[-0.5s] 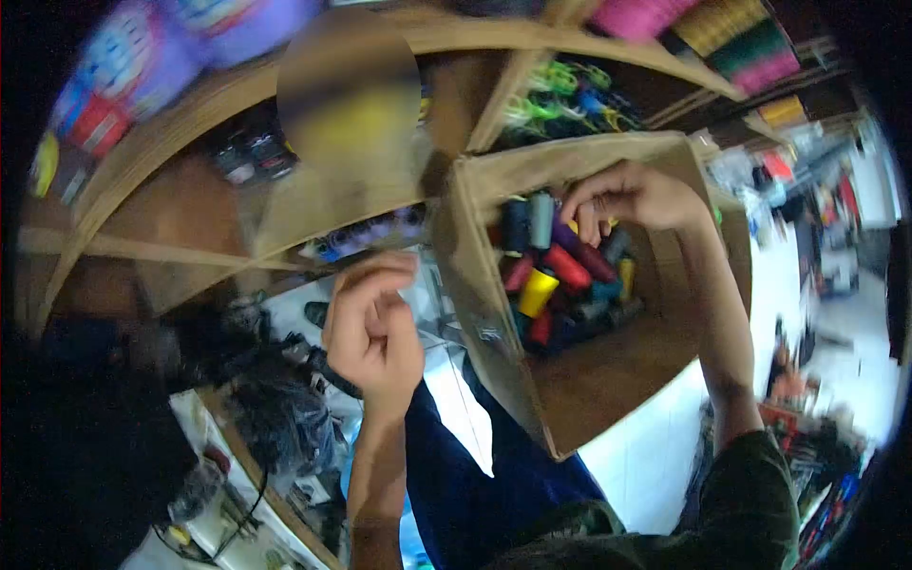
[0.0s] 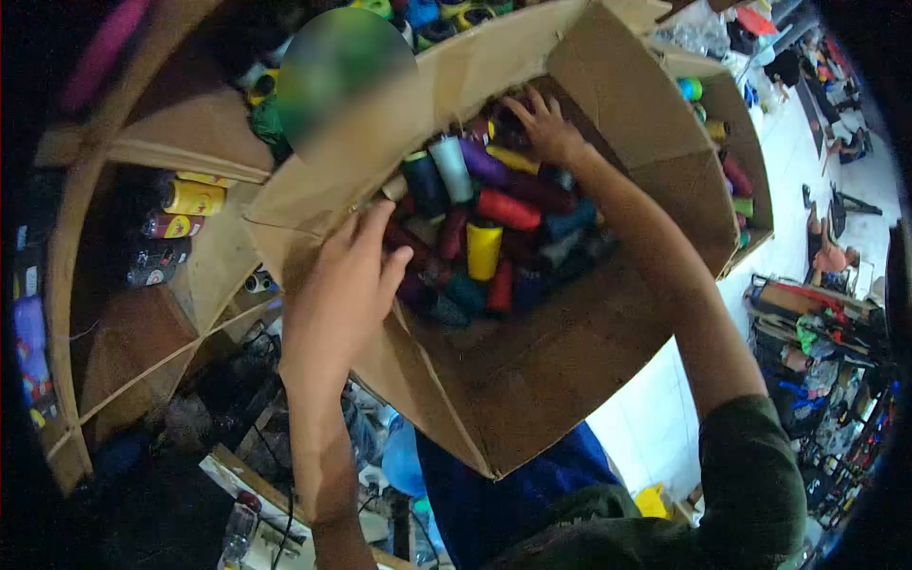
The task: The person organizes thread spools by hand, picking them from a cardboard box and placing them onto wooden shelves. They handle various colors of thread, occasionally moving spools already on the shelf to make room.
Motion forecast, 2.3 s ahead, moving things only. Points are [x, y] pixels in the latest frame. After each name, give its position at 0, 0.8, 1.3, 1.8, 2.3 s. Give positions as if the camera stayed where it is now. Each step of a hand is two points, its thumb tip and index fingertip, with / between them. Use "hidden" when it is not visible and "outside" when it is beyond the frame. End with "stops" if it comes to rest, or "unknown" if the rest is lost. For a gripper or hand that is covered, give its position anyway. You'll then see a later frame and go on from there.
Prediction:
maroon thread spool: hidden [526, 224] [176, 351] [188, 347] [195, 256]
maroon thread spool with yellow label: [510, 128] [479, 182] [188, 395] [222, 205] [219, 196]
left hand: [402, 252]/[384, 204] [410, 266]/[370, 180] [208, 408]/[188, 346] [200, 351]/[171, 348] [213, 256]/[176, 249]
right hand: [530, 154]/[503, 103] [557, 239]/[486, 132] [165, 429]/[144, 282] [200, 219]/[213, 182] [199, 195]/[203, 161]

